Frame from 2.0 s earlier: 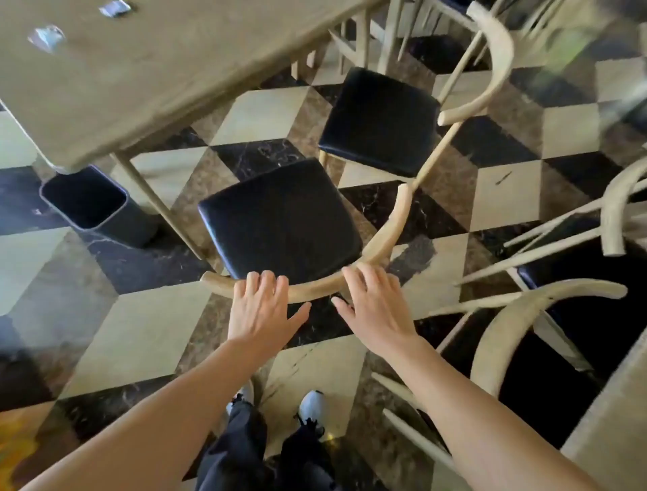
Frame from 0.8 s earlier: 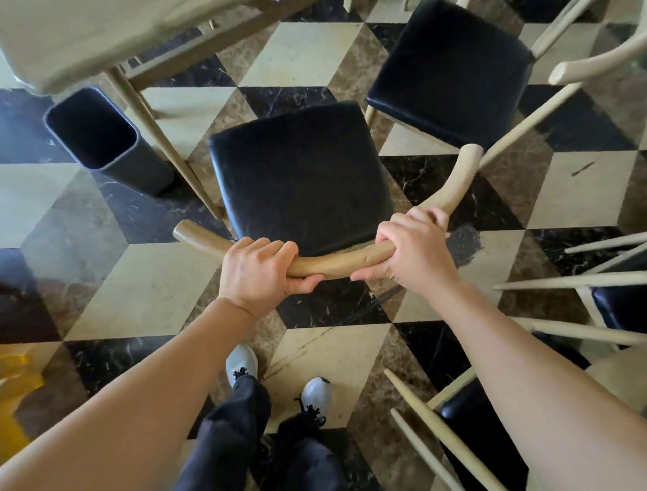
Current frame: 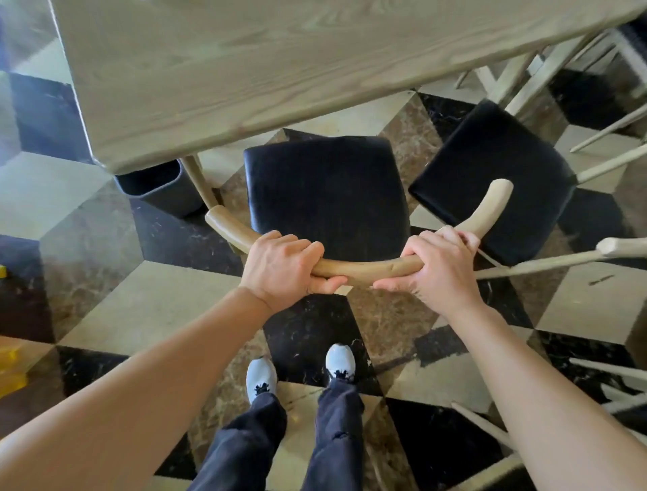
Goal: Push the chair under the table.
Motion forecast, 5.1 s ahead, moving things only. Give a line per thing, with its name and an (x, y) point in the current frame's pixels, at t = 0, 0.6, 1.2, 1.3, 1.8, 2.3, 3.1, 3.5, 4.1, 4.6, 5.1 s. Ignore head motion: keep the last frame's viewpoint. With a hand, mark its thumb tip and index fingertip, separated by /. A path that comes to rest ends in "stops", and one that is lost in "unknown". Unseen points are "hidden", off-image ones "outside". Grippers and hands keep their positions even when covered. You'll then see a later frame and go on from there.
wooden chair with black seat: (328, 200) (332, 178) (320, 164) (319, 163) (310, 163) (308, 159) (300, 169) (295, 171) (291, 168) (563, 114) (563, 114)
left hand: (345, 271)/(304, 263) (340, 246)/(305, 240) (331, 217)/(300, 218) (331, 218)/(301, 219) (308, 222)/(279, 221) (296, 230)/(269, 219) (295, 230)/(263, 227) (298, 224)/(264, 224) (305, 223)/(274, 218) (437, 238)/(413, 241) outside/(629, 252)
right hand: (375, 270)/(407, 263) (369, 244)/(399, 237) (359, 217)/(385, 207) (360, 218)/(387, 208) (339, 217)/(369, 210) (327, 221)/(358, 206) (387, 202)/(395, 183) (386, 199)/(395, 179) (387, 220)/(378, 182) (509, 264)/(506, 263) outside

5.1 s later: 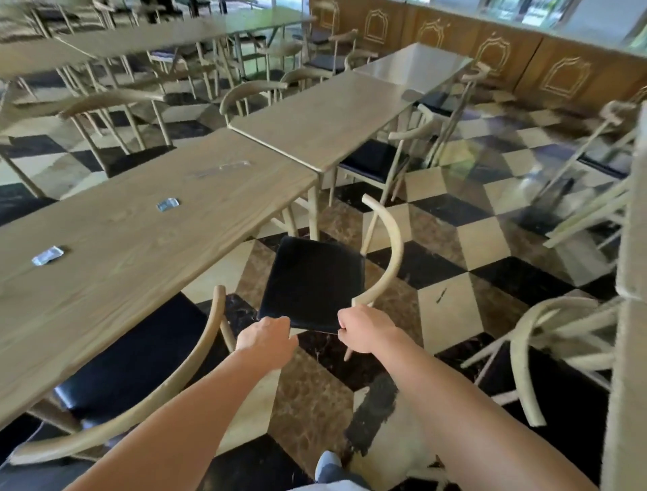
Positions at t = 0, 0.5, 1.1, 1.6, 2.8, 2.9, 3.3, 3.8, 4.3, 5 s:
wooden chair with black seat: (315, 283) (315, 283) (315, 283) (314, 278) (305, 282) (303, 281) (294, 277) (277, 264) (271, 254) (268, 250)
left hand: (294, 329)/(287, 333) (384, 296)/(372, 296) (397, 255)/(389, 256) (401, 263)/(385, 267) (370, 285)/(356, 295) (364, 289)/(349, 297) (342, 295)/(324, 301) (318, 276)/(300, 286) (307, 264)/(291, 275) (296, 263)/(280, 273)
right hand: (339, 327)/(343, 326) (414, 295)/(416, 293) (414, 249)/(414, 244) (407, 255)/(396, 245) (377, 271)/(373, 264) (372, 275)/(369, 268) (352, 283)/(353, 274) (326, 268)/(325, 261) (315, 253)/(316, 249) (306, 256)/(308, 248)

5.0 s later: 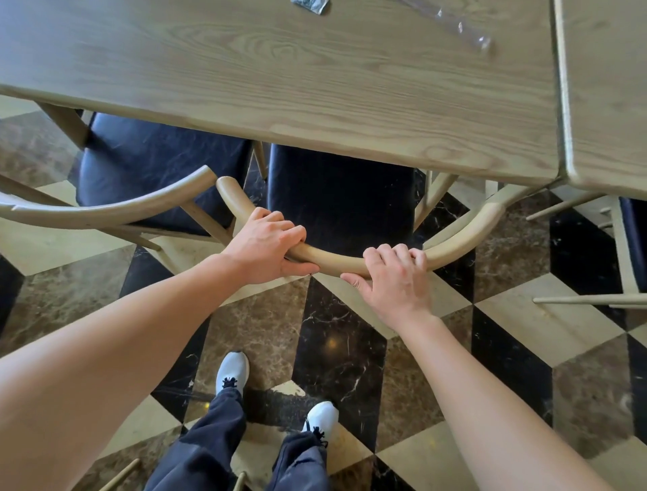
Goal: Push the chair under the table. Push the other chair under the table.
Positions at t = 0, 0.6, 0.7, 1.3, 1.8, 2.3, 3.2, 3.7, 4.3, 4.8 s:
wooden chair with black seat: (342, 197) (341, 201) (343, 201) (343, 195) (366, 196) stops
left hand: (315, 265)/(296, 246) (312, 269)/(293, 248) (313, 269)/(293, 248) (313, 265)/(295, 246) (264, 264)/(264, 262) outside outside outside outside outside
right hand: (348, 271)/(373, 261) (366, 279)/(394, 270) (365, 280)/(394, 272) (363, 279)/(389, 263) (337, 300)/(346, 294) (66, 169)/(81, 175) outside outside outside outside

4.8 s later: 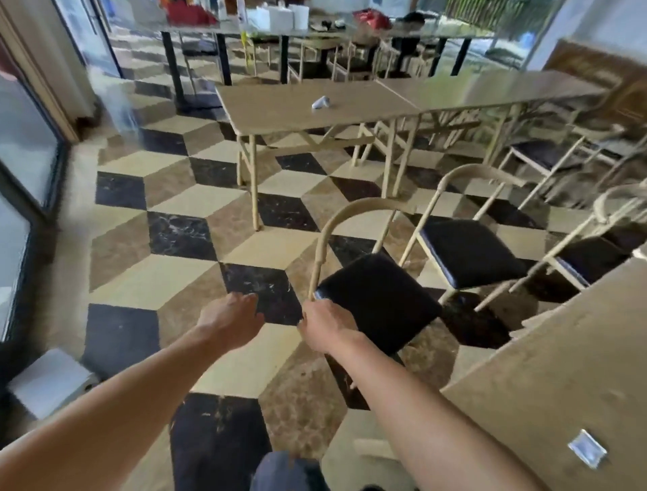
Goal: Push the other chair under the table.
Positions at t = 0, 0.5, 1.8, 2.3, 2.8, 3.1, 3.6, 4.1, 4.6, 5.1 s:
wooden chair with black seat: (376, 301) (376, 301) (381, 294) (379, 297) (401, 316) (411, 327) (413, 322) (417, 327) (441, 348) (451, 388)
left hand: (260, 306)/(253, 307) (299, 195)/(293, 197) (339, 212)/(353, 213) (342, 214)/(355, 210) (371, 229)/(385, 224) (389, 234)/(403, 230) (397, 229)/(413, 232) (399, 233)/(414, 239) (413, 254)/(427, 248) (426, 281)/(443, 279)
right hand: (306, 317)/(307, 315) (314, 220)/(319, 226) (332, 218)/(330, 232) (336, 216)/(333, 235) (363, 232)/(361, 247) (380, 237)/(377, 251) (389, 233)/(385, 245) (392, 233)/(386, 249) (406, 256)/(403, 273) (417, 284)/(414, 303)

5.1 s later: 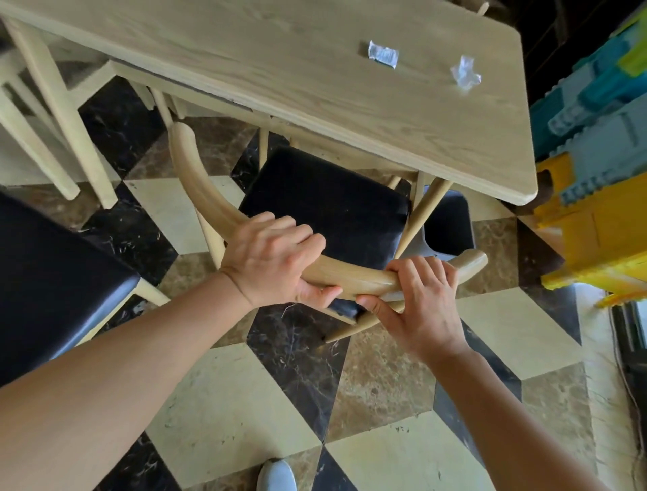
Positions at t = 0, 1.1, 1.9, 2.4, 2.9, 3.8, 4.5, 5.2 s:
wooden chair with black seat: (329, 215) (341, 197) (326, 217) stops
wooden chair with black seat: (51, 283) (51, 283) (51, 283) (51, 283) (51, 283) (14, 301) (19, 279) (66, 216)
left hand: (341, 278)/(297, 251) (370, 242)/(333, 210) unknown
right hand: (362, 291)/(389, 276) (392, 247)/(411, 233) unknown

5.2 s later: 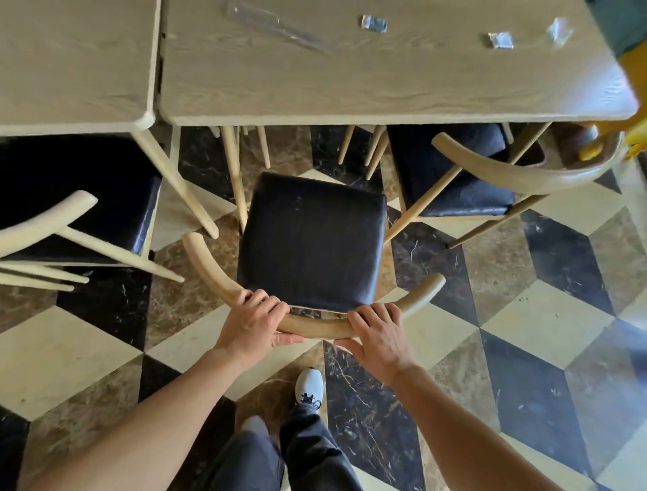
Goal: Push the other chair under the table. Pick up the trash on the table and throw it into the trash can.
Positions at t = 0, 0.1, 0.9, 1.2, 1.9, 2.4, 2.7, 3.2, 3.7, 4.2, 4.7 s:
wooden chair with black seat: (313, 243) (312, 234) (308, 178) (314, 174) (319, 170) (329, 166) stops
left hand: (302, 331)/(277, 312) (308, 318)/(282, 301) (316, 208)/(288, 207) (323, 199)/(298, 194) (335, 198)/(305, 196) (340, 156)/(324, 169) (371, 111)/(356, 124) (391, 65)/(382, 73) (381, 45)/(375, 51) (356, 21)/(351, 27) (314, 12)/(310, 12)
right hand: (337, 338)/(353, 320) (341, 323)/(356, 308) (347, 220)/(352, 205) (355, 202)/(361, 189) (359, 203)/(366, 187) (399, 176)/(399, 177) (434, 122)/(432, 130) (472, 78)/(469, 88) (460, 58)/(457, 67) (432, 31)/(425, 38) (382, 9)/(381, 12)

